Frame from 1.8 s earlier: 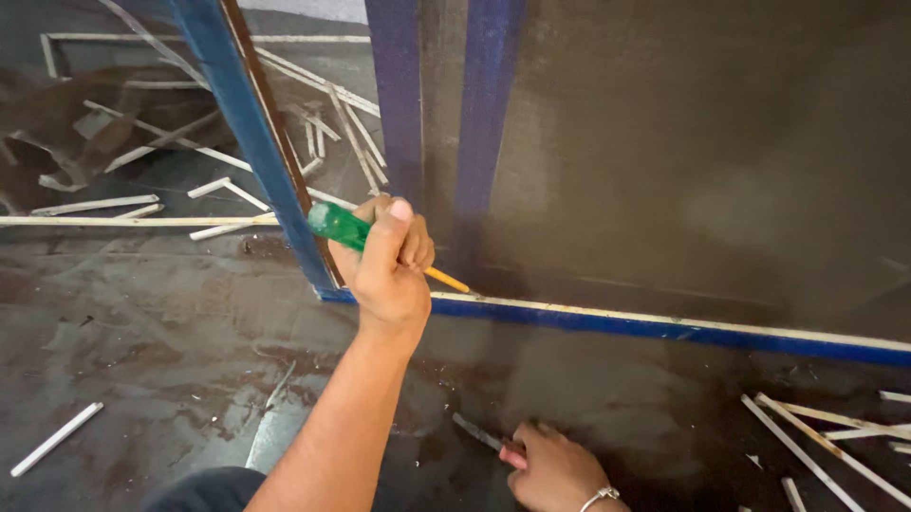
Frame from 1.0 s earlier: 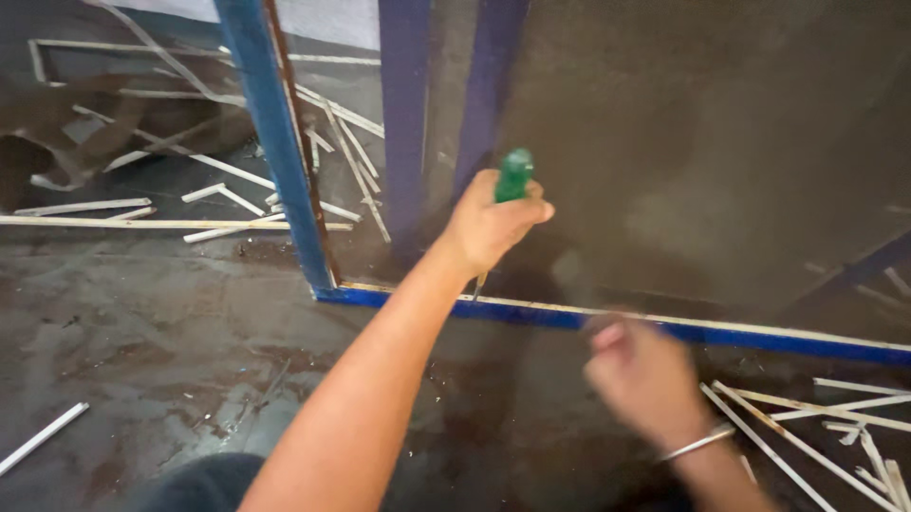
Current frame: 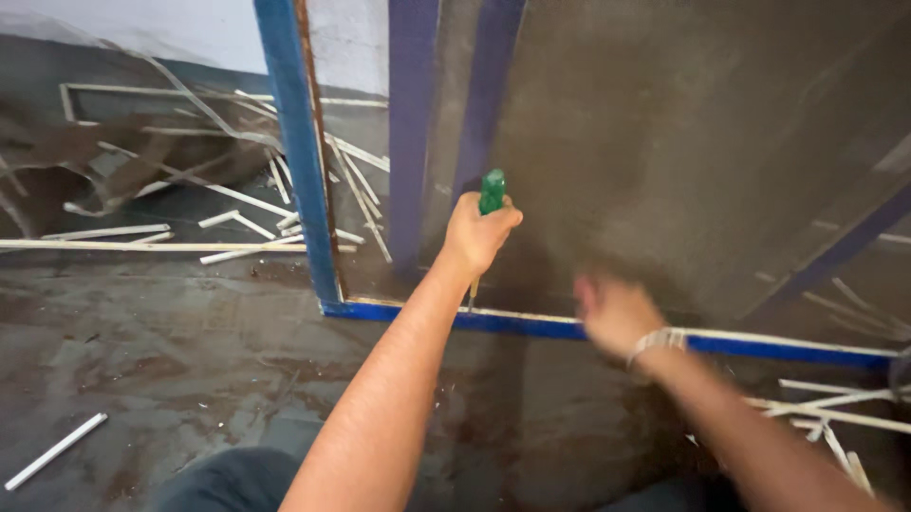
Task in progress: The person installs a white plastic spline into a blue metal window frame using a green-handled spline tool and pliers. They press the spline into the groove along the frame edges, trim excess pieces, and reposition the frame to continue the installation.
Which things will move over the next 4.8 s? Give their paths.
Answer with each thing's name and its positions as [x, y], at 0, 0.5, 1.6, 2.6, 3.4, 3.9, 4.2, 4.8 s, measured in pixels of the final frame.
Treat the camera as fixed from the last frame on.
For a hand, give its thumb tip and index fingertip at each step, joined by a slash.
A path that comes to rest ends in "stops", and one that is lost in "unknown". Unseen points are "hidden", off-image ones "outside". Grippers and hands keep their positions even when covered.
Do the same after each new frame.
green-handled screwdriver with yellow shaft: [481, 249] [489, 251] [497, 356] [544, 341] [560, 318] [565, 327] [552, 383] [540, 322]
red-handled pliers: [588, 294] [576, 402] stops
left hand: [515, 214]/[500, 231] [531, 211]/[530, 221] [449, 317]/[456, 291] [446, 311]/[456, 297] [453, 310]/[459, 305] [454, 310]/[459, 304] [464, 309]/[459, 304] [461, 306]/[457, 303]
right hand: [587, 285]/[594, 291] [514, 191]/[525, 144] [527, 421]/[511, 402] [575, 367]/[573, 352] [593, 324]/[567, 314] [590, 345]/[566, 320] [578, 407]/[565, 384] [551, 338]/[553, 339]

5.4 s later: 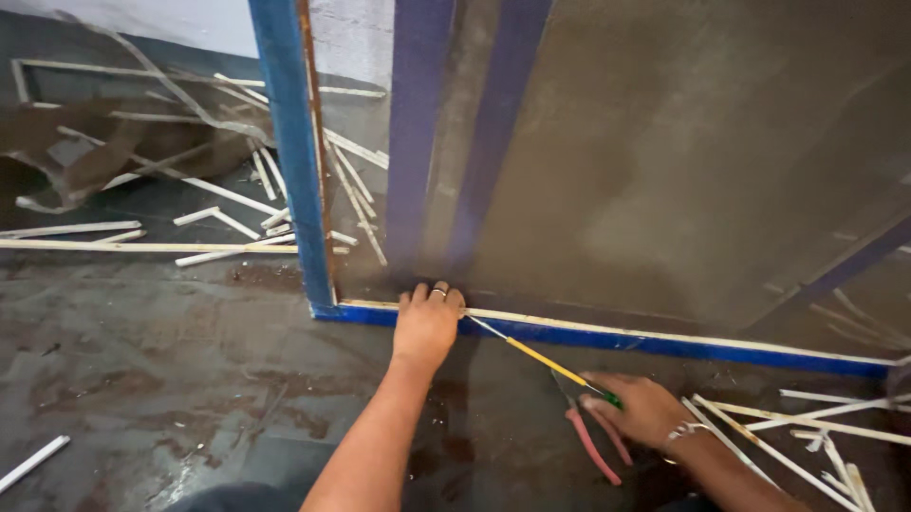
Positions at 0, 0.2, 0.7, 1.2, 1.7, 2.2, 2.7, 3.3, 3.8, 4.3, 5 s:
green-handled screwdriver with yellow shaft: [555, 367] [566, 365] [547, 335] [492, 323] [483, 311] [457, 318] [412, 289] [584, 321] [761, 342] [470, 327] [236, 333]
short white spline piece: [367, 304] [367, 304] [367, 304] [367, 304] [367, 304] [367, 304] [367, 304] [310, 404] [566, 477] stops
long rust-stained white spline strip: [538, 321] [538, 321] [538, 321] [538, 321] [538, 321] [538, 321] [538, 321] [538, 321] [538, 321] [538, 321] [462, 300]
left hand: [455, 310]/[453, 304] [452, 306]/[450, 300] [319, 312]/[297, 311] [341, 281]/[310, 267] [341, 283]/[308, 270] [344, 282]/[306, 269] [344, 282]/[307, 276] [344, 422]/[329, 408] [471, 345]/[452, 327] [402, 354]/[389, 341] [146, 362]/[162, 354]
right hand: [597, 403]/[590, 374] [612, 405]/[594, 367] [617, 366]/[580, 331] [560, 353]/[521, 317] [546, 330]/[520, 311] [528, 343]/[493, 316] [456, 295]/[441, 292] [618, 380]/[632, 355] [667, 372]/[664, 359] [514, 390]/[515, 357] [404, 301]/[387, 292]

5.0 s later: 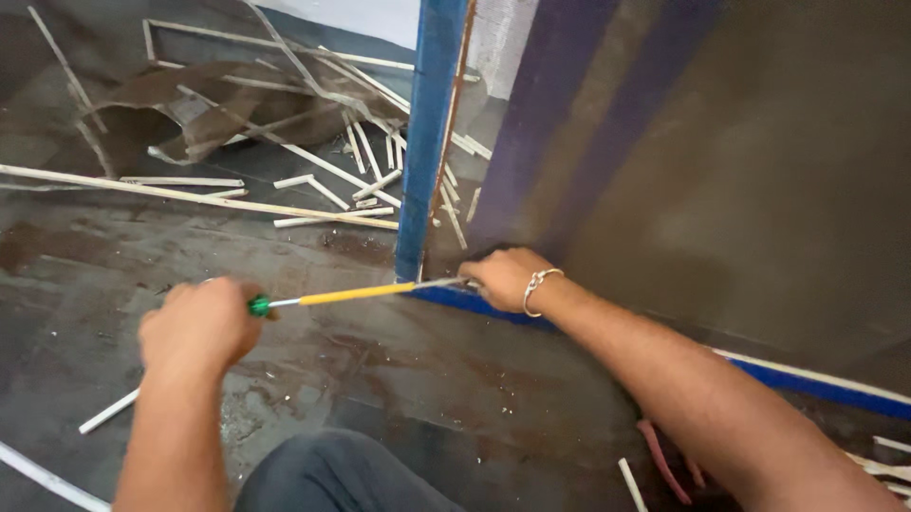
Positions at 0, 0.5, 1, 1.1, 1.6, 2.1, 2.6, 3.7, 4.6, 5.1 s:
green-handled screwdriver with yellow shaft: [327, 297] [411, 305] [481, 295] [480, 293] [522, 306] [553, 319] [569, 319] [388, 279] [406, 254] [436, 242]
blue metal window frame with mesh: [705, 192] [705, 192] [705, 192] [705, 192] [702, 198] [695, 184] [703, 192] [595, 171] [593, 170] [603, 174]
long rust-stained white spline strip: [535, 295] [489, 275] [597, 322] [597, 322] [597, 322] [573, 311] [572, 305] [396, 261] [401, 215] [450, 178]
left hand: [251, 313]/[262, 308] [342, 307]/[351, 297] [428, 291]/[423, 274] [427, 289]/[424, 275] [485, 302]/[477, 283] [515, 320]/[508, 299] [524, 311]/[522, 300] [370, 274]/[364, 249] [378, 249]/[388, 235] [470, 277]/[497, 235]
right hand: [483, 287]/[466, 277] [485, 277]/[478, 271] [554, 284]/[550, 257] [628, 310]/[629, 291] [725, 378]/[762, 358] [720, 383]/[750, 358] [727, 380]/[749, 353] [724, 348]/[771, 357] stops

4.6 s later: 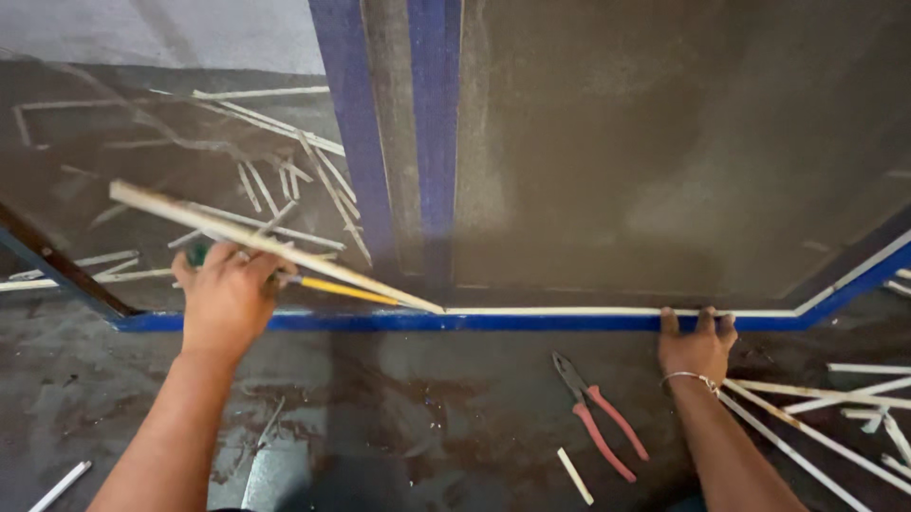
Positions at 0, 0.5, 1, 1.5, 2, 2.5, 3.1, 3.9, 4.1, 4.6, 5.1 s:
green-handled screwdriver with yellow shaft: [316, 284] [323, 272] [325, 312] [325, 312] [325, 312] [325, 312] [327, 311] [230, 287] [271, 300] [288, 305] [485, 305]
long rust-stained white spline strip: [285, 252] [315, 205] [280, 256] [600, 353] [518, 198] hidden hidden hidden hidden hidden hidden
left hand: [275, 289]/[283, 273] [363, 301]/[381, 251] [347, 291]/[345, 291] [563, 355]/[571, 332] [539, 236]/[548, 226] [644, 466]/[630, 420] [240, 290]/[245, 297] [107, 232]/[136, 241] [190, 230]/[197, 244] [285, 228]/[284, 252] [463, 242]/[461, 255]
right hand: [663, 302]/[715, 299] [662, 304]/[713, 301] [662, 305]/[711, 302] [660, 302]/[713, 298] [659, 302]/[710, 298] [657, 301]/[709, 298] [648, 317]/[699, 302] [585, 353]/[608, 340] [577, 343]/[597, 320] [588, 314]/[594, 313] [577, 354]/[584, 336]

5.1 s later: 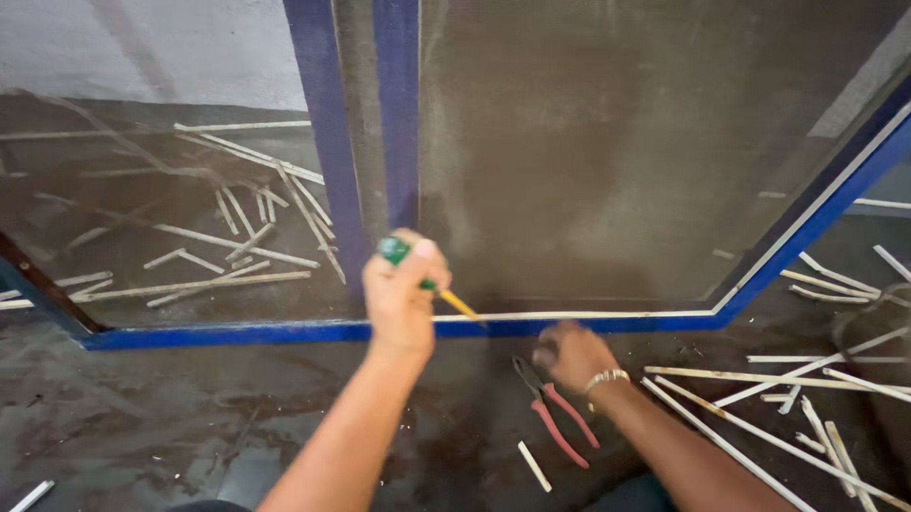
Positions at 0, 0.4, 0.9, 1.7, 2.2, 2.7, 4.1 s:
green-handled screwdriver with yellow shaft: [444, 294] [531, 283] [573, 274] [626, 333] [613, 373] [618, 323] [550, 326]
red-handled pliers: [548, 404] [560, 411] [788, 278] [692, 301] [696, 366] [700, 420] [700, 420]
left hand: [426, 247]/[424, 259] [521, 236]/[514, 253] [617, 235]/[591, 245] [672, 348]/[689, 327] [663, 410]/[671, 396] [372, 339]/[360, 310] [370, 333]/[362, 322]
right hand: [535, 357]/[541, 341] [548, 438]/[554, 384] [728, 275]/[718, 268] [678, 337]/[680, 306] [682, 414]/[670, 379] [681, 337]/[674, 325] [593, 341]/[579, 319]

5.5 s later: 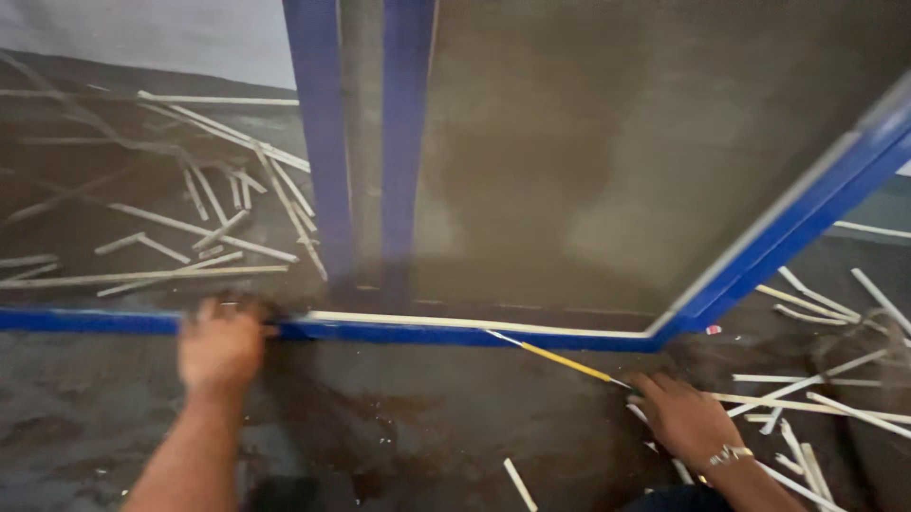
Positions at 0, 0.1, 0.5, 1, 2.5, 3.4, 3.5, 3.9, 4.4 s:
green-handled screwdriver with yellow shaft: [591, 371] [606, 381] [754, 321] [679, 309] [659, 311] [656, 306] [656, 308] [656, 304] [632, 328]
blue metal window frame with mesh: [349, 164] [317, 164] [310, 167] [316, 191] [359, 174] [349, 169] stops
long white spline strip: [441, 323] [441, 323] [441, 323] [430, 332] [418, 259] [364, 342] [367, 390] [597, 396] outside
left hand: [258, 325]/[250, 306] [207, 322]/[207, 308] [188, 309]/[185, 325] [230, 321]/[213, 317] [471, 303]/[468, 291] [409, 333]/[397, 327] [391, 363]/[387, 361] [701, 443]/[712, 382] [556, 381]/[525, 353]
right hand: [637, 403]/[634, 379] [653, 411]/[650, 385] [671, 325]/[672, 316] [620, 336]/[639, 319] [605, 330]/[617, 314] [599, 326]/[609, 310] [600, 325]/[610, 309] [596, 323]/[604, 307] [620, 330]/[620, 323]

